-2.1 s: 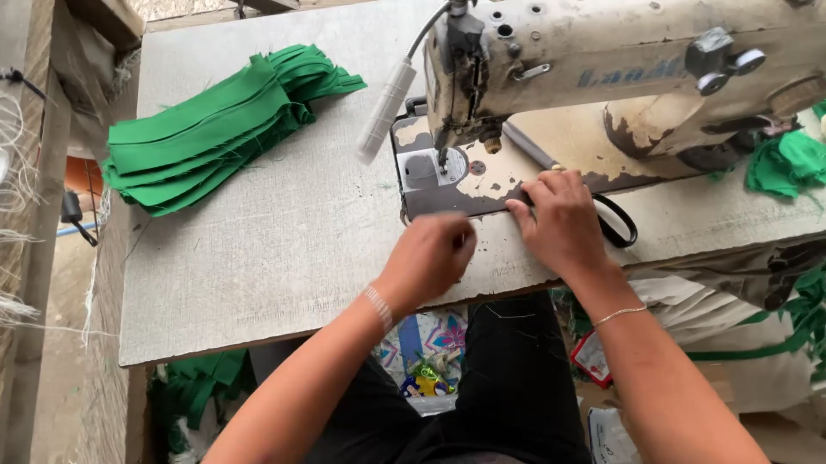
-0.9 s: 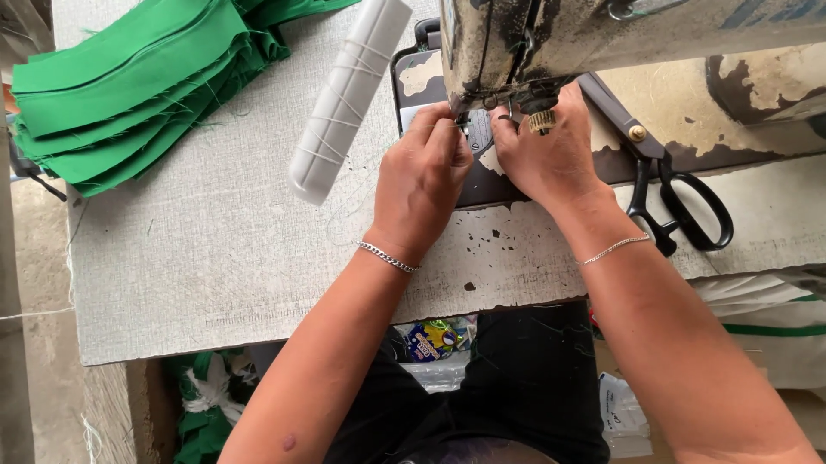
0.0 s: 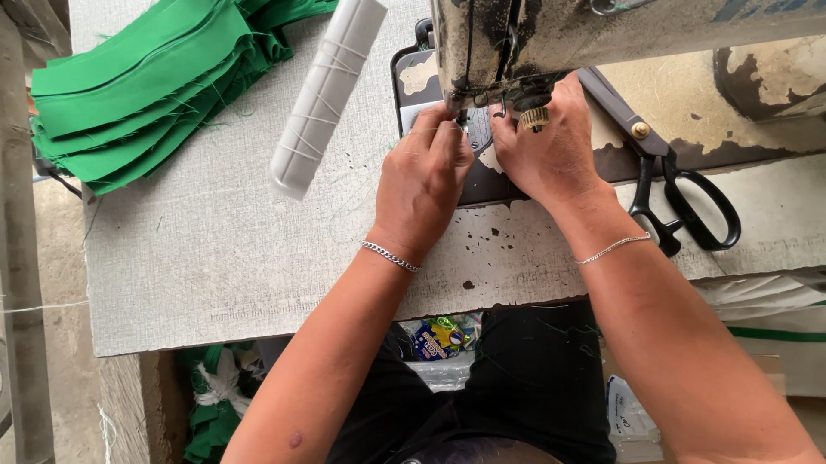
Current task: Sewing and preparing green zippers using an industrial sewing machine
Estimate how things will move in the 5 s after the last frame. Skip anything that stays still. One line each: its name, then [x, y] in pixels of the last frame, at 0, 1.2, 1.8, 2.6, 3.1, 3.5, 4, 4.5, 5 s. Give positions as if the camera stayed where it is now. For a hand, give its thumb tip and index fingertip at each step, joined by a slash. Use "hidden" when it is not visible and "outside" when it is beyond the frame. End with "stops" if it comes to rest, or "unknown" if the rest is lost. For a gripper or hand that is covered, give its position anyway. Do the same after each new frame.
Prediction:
left hand: [456, 139]/[453, 143] [457, 131]/[456, 131] [455, 132]/[456, 139] [455, 129]/[456, 135] [461, 130]/[456, 132] [468, 133]/[463, 112] [495, 327]/[504, 326] [214, 307]/[214, 300] [416, 189]/[423, 191]
right hand: [504, 103]/[505, 111] [484, 123]/[474, 119] [482, 122]/[471, 110] [482, 120]/[472, 113] [481, 118]/[473, 113] [485, 119]/[483, 124] [509, 322]/[509, 326] [634, 329]/[627, 328] [643, 200]/[633, 204]

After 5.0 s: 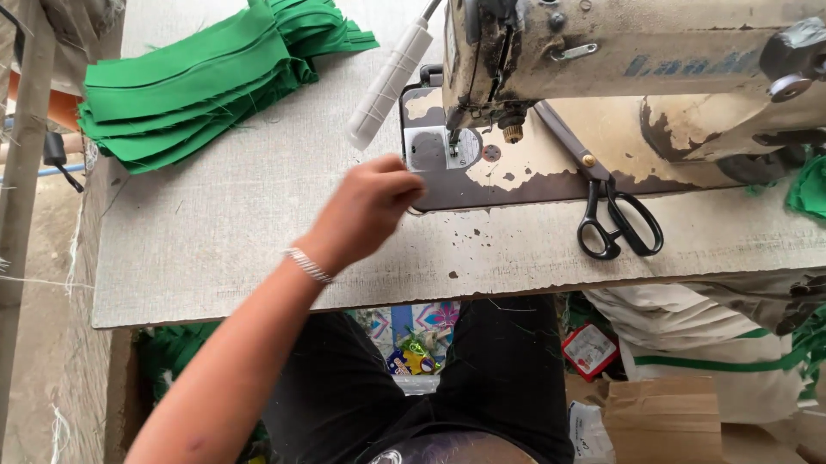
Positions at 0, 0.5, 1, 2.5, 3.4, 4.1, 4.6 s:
left hand: [419, 191]/[424, 194] [435, 151]/[436, 156] [433, 159]/[436, 161] [283, 184]/[283, 191] [448, 148]/[453, 149] [450, 147]/[454, 150] [459, 151]/[453, 148]
right hand: [593, 220]/[586, 223] [643, 190]/[630, 192] [683, 188]/[668, 181] [482, 238]/[497, 191] [489, 173]/[507, 175] [492, 173]/[507, 176] [503, 172]/[510, 166]

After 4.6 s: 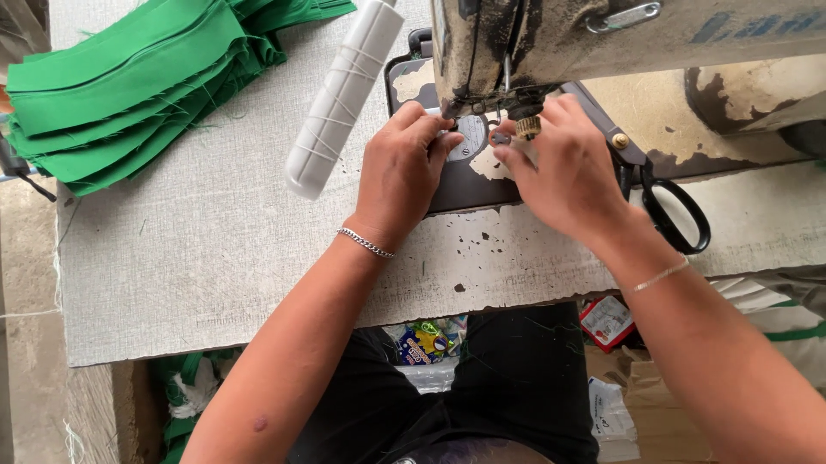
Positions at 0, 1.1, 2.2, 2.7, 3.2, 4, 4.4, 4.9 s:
green fabric zipper panel: [136, 54] [136, 54] [164, 43] [55, 42] outside [330, 253] [330, 230] [348, 174]
left hand: [456, 133]/[449, 130] outside/[498, 457] [83, 102]/[64, 102] outside unknown
right hand: [510, 154]/[520, 147] [471, 169]/[464, 148] [471, 257]/[489, 211] unknown

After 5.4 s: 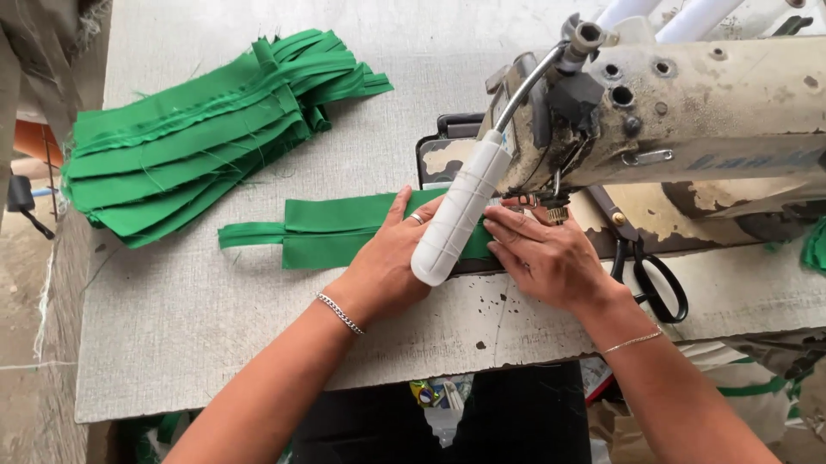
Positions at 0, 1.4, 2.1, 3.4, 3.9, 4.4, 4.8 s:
green fabric zipper panel: [381, 232] [380, 226] [382, 207] [366, 223] [376, 232] [215, 357] [236, 376]
left hand: [441, 255]/[468, 228] [467, 249]/[473, 219] [459, 231]/[468, 198] [452, 251]/[427, 183] [471, 276]/[466, 222] [323, 358]/[296, 293] [315, 359]/[316, 332]
right hand: [493, 244]/[480, 225] [493, 238]/[487, 218] [537, 245]/[536, 223] [692, 268]/[696, 249] unknown

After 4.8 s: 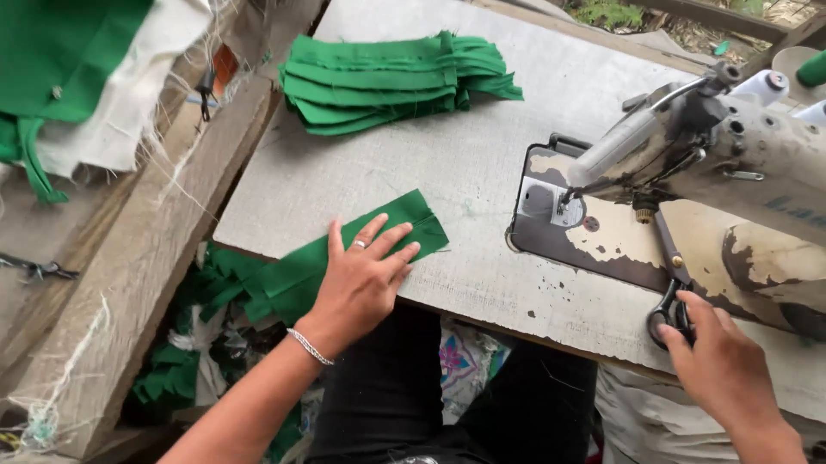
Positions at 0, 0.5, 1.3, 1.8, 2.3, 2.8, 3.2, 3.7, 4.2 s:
black-handled tailor scissors: [678, 263] [518, 361] [517, 308] [715, 266] stops
green fabric zipper panel: [346, 255] [341, 261] [330, 261] [392, 276] [595, 363] [575, 345] [563, 330] [572, 331] [589, 346]
left hand: [408, 268]/[417, 249] [401, 280]/[412, 270] [386, 284]/[399, 275] [435, 240]/[449, 220] [599, 319]/[595, 310] [597, 309]/[590, 312] [606, 297]/[605, 299] [601, 295]/[619, 290] [602, 306]/[618, 307]
right hand: [664, 333]/[681, 297] [553, 435]/[537, 379] [528, 367]/[532, 325] [696, 325]/[727, 298] [595, 317]/[588, 315] [592, 318]/[591, 314] [583, 316]/[585, 305] [586, 319]/[585, 314] [602, 324]/[606, 316]

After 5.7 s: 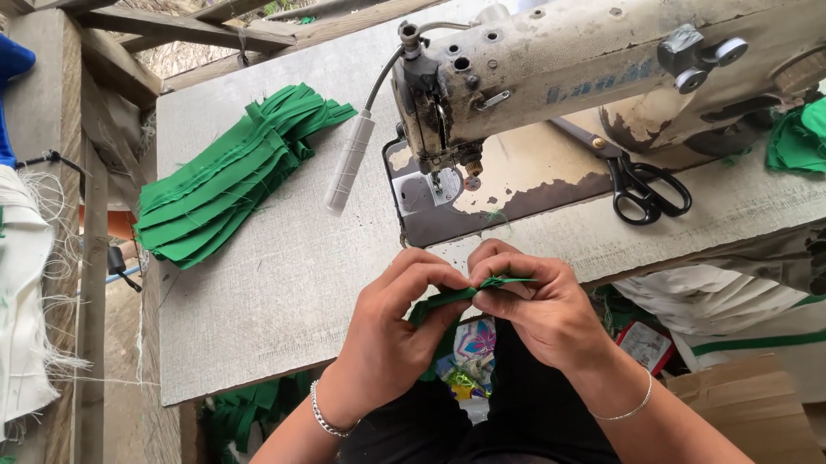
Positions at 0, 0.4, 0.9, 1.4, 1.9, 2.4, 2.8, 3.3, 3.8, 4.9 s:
green fabric zipper panel: [452, 303] [452, 306] [463, 310] [456, 311] [456, 304] [445, 306] [438, 302] [355, 287] [354, 274] [354, 273]
left hand: [466, 299]/[465, 287] [465, 293]/[463, 288] [459, 294]/[456, 276] [453, 291]/[438, 279] [467, 304]/[464, 294] [445, 301]/[449, 295] [439, 301]/[425, 271] [392, 254]/[382, 240] [411, 245]/[391, 238] [406, 236]/[404, 233]
right hand: [477, 297]/[475, 289] [474, 295]/[475, 287] [473, 291]/[473, 280] [469, 297]/[466, 287] [480, 298]/[477, 299] [469, 301]/[468, 272] [461, 294]/[464, 302] [413, 260]/[408, 259] [430, 199]/[451, 185] [449, 193]/[451, 191]

